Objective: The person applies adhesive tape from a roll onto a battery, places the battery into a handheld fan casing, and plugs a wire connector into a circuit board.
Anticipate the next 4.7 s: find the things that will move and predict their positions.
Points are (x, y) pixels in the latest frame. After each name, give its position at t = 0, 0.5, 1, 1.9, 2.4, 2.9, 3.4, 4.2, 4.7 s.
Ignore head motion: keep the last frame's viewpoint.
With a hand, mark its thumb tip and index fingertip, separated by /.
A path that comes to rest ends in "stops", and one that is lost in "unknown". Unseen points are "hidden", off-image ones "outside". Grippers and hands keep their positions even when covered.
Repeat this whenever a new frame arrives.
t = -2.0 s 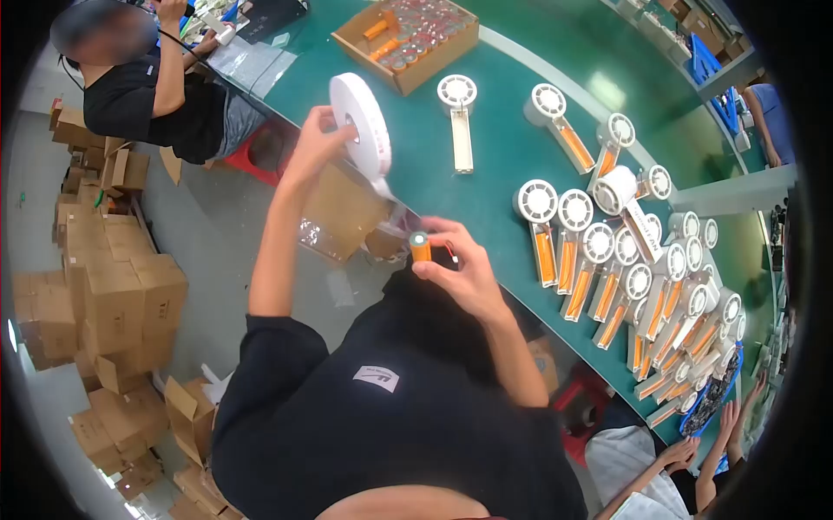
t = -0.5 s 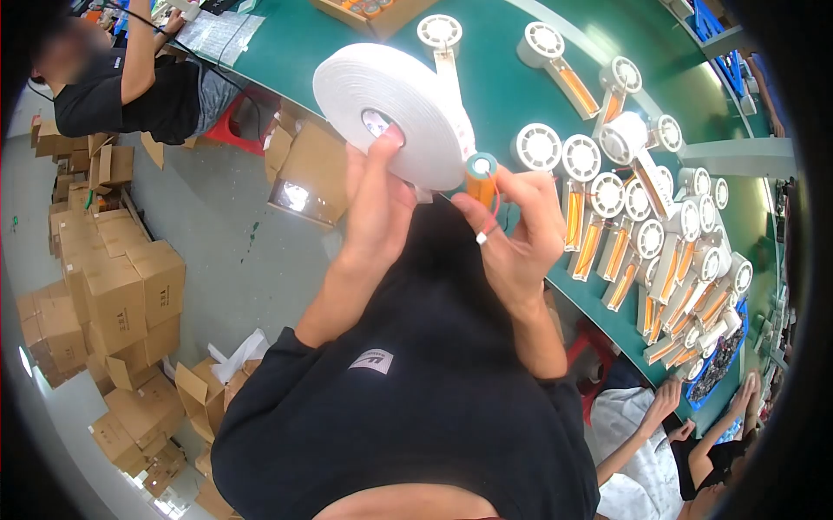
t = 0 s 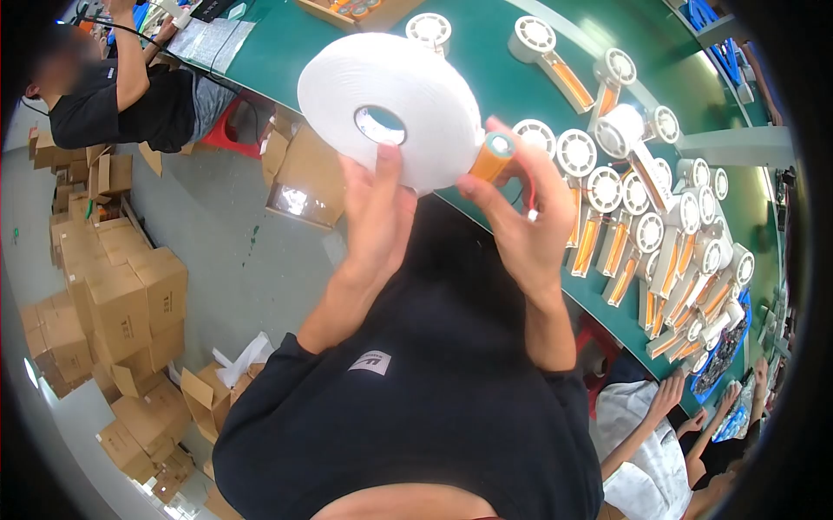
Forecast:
white foam tape roll: (388, 114) (387, 108) (388, 112) (393, 113) (427, 127) (453, 76) (472, 93) (340, 68) (341, 84)
orange battery with wire: (492, 157) (534, 175) (532, 210) (646, 171) (641, 179) (619, 180) (632, 146) (572, 182) (542, 157)
left hand: (378, 137)/(380, 103) (417, 160)/(429, 115) (413, 163)/(454, 136) (425, 182)/(399, 130) (468, 194)/(424, 134) (413, 133)/(382, 40) (451, 132)/(477, 106) (315, 99)/(306, 66) (362, 84)/(327, 49)
right hand: (459, 183)/(492, 134) (500, 179)/(547, 149) (493, 205)/(548, 189) (624, 170)/(693, 181) (591, 183)/(694, 192) (578, 219)/(652, 129) (636, 153)/(662, 104) (564, 199)/(573, 128) (534, 164)/(557, 117)

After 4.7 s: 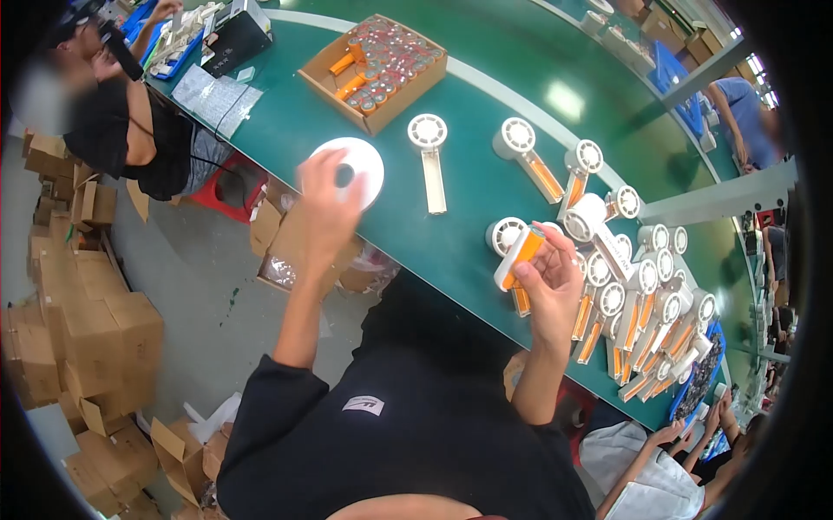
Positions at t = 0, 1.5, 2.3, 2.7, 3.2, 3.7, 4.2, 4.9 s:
orange battery with wire: (521, 257) (499, 297) (470, 284) (468, 282) (463, 281) (468, 290) (473, 299) (524, 345)
white handheld fan casing: (431, 159) (452, 265) (450, 264) (451, 264) (450, 264) (450, 261) (457, 275) (451, 270)
left hand: (370, 182)/(342, 146) (459, 255)/(441, 225) (457, 253)/(440, 224) (460, 258)/(441, 225) (457, 254)/(441, 223) (457, 257)/(443, 225) (460, 263)/(450, 233) (452, 258)/(440, 228)
right hand: (515, 264)/(534, 223) (480, 306)/(500, 282) (468, 299)/(463, 269) (468, 297)/(461, 268) (464, 302)/(461, 269) (462, 298)/(459, 275) (475, 311)/(469, 290) (496, 335)/(516, 340)

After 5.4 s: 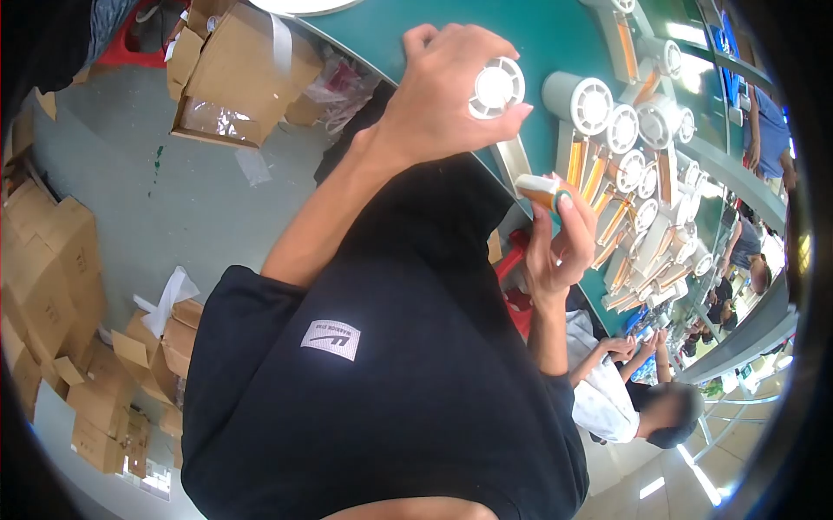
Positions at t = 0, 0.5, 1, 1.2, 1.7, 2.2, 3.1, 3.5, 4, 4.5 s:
orange battery with wire: (541, 194) (513, 159) (514, 162) (514, 162) (511, 161) (503, 163) (556, 86) stops
white handheld fan casing: (505, 127) (504, 122) (503, 124) (503, 128) (500, 125) (495, 127) (566, 52) (561, 45) stops
left hand: (512, 108)/(512, 60) (513, 110)/(510, 61) (513, 113)/(509, 59) (511, 113)/(511, 60) (511, 109)/(514, 61) (504, 108)/(515, 62) (597, 52)/(598, 6) (511, 62)/(501, 51) (539, 324)/(495, 331) (539, 302)/(489, 324)
right hand: (531, 202)/(562, 198) (514, 174)/(507, 132) (516, 187)/(512, 138) (538, 193)/(542, 159) (531, 187)/(528, 181) (519, 162)/(529, 173) (538, 257)/(542, 250) (549, 252)/(564, 212) (495, 312)/(472, 256) (495, 299)/(484, 255)

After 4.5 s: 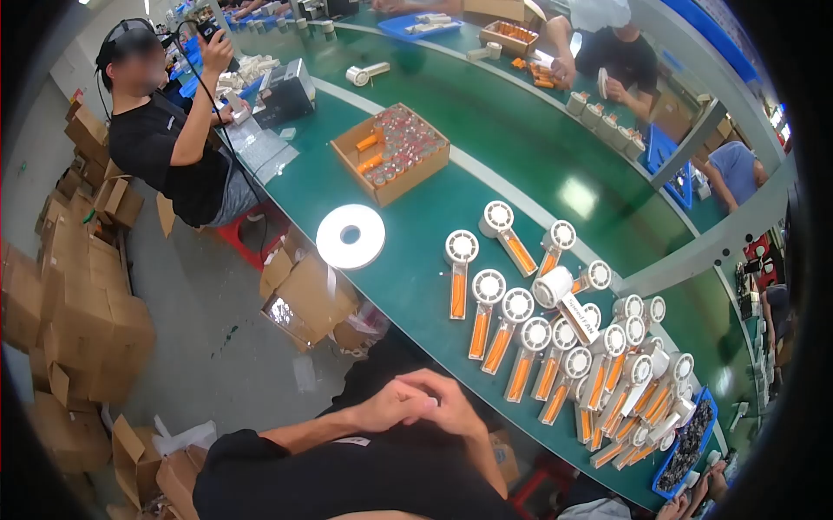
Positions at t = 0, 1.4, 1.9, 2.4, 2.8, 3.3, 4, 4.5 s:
left hand: (431, 399)/(405, 419) (448, 393)/(461, 357) (433, 355)/(445, 352) (433, 343)/(436, 368) (427, 362)/(423, 388) (412, 351)/(407, 385) (414, 361)/(408, 390) (427, 385)/(426, 406)
right hand: (410, 405)/(402, 378) (453, 362)/(455, 336) (434, 361)/(456, 318) (434, 378)/(459, 335) (415, 374)/(446, 335) (415, 385)/(444, 338) (426, 389)/(451, 338) (420, 393)/(438, 334)

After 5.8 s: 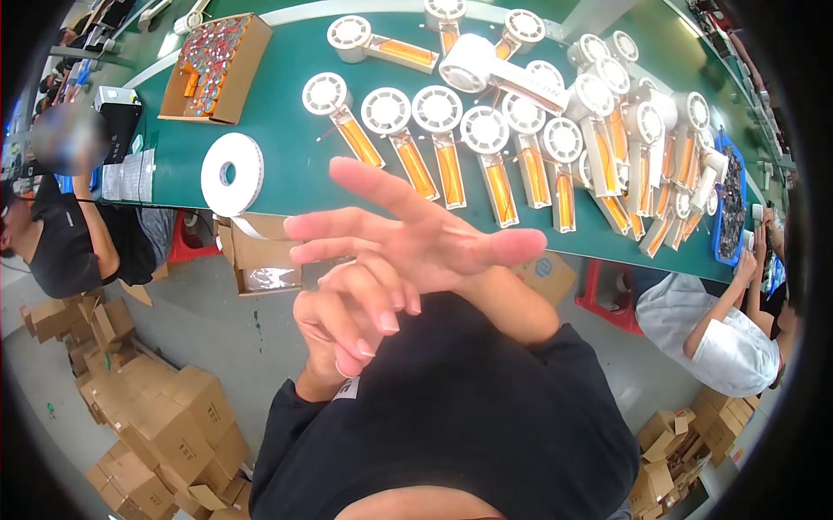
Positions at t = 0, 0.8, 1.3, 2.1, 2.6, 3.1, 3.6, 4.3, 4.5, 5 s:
white foam tape roll: (232, 174) (232, 174) (232, 174) (232, 174) (232, 174) (232, 174) (232, 174) (232, 174) (232, 174) (201, 200)
white handheld fan casing: (191, 18) (187, 1) outside (251, 142) (230, 150) stops
orange battery with wire: (188, 84) (188, 84) (188, 84) (188, 84) (190, 76) (174, 75) (265, 197) (346, 200) (363, 199) (325, 262)
left hand: (339, 376)/(360, 359) (184, 15)/(171, 19) (193, 12)/(173, 14) (254, 104)/(267, 107) (192, 88)/(186, 88) (172, 80)/(163, 84) (234, 212)/(236, 186) (325, 249)/(297, 213) (216, 180)/(186, 166) (192, 203)/(186, 186)
right hand: (558, 241)/(322, 163) (466, 228)/(464, 223) (465, 157)/(434, 163) (437, 312)/(406, 291) (430, 292)/(421, 291) (445, 261)/(433, 256) (308, 238)/(299, 179) (351, 186)/(329, 173) (365, 187)/(345, 173) (316, 273)/(303, 249)

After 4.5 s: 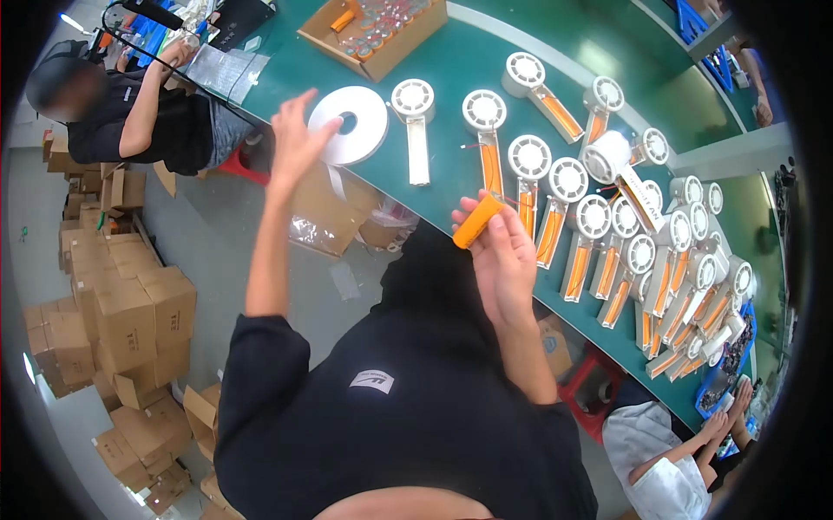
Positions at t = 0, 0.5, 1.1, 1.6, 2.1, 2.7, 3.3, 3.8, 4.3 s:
white foam tape roll: (348, 125) (317, 134) (332, 137) (396, 185) (405, 187) (389, 166) (450, 187) (441, 169) (468, 185)
orange battery with wire: (478, 221) (419, 257) (413, 277) (495, 245) (488, 240) (530, 228) (585, 245) (604, 217) (587, 236)
left hand: (335, 122)/(310, 92) (307, 132)/(306, 111) (318, 148)/(341, 132) (384, 193)/(374, 165) (402, 201)/(366, 167) (417, 215)/(419, 170) (438, 228)/(470, 210) (443, 226)/(459, 182) (463, 240)/(445, 170)
right hand: (498, 215)/(482, 192) (417, 266)/(414, 238) (409, 287)/(410, 262) (477, 259)/(503, 224) (467, 253)/(493, 216) (512, 242)/(564, 210) (575, 269)/(628, 263) (626, 242)/(636, 161) (577, 258)/(609, 165)

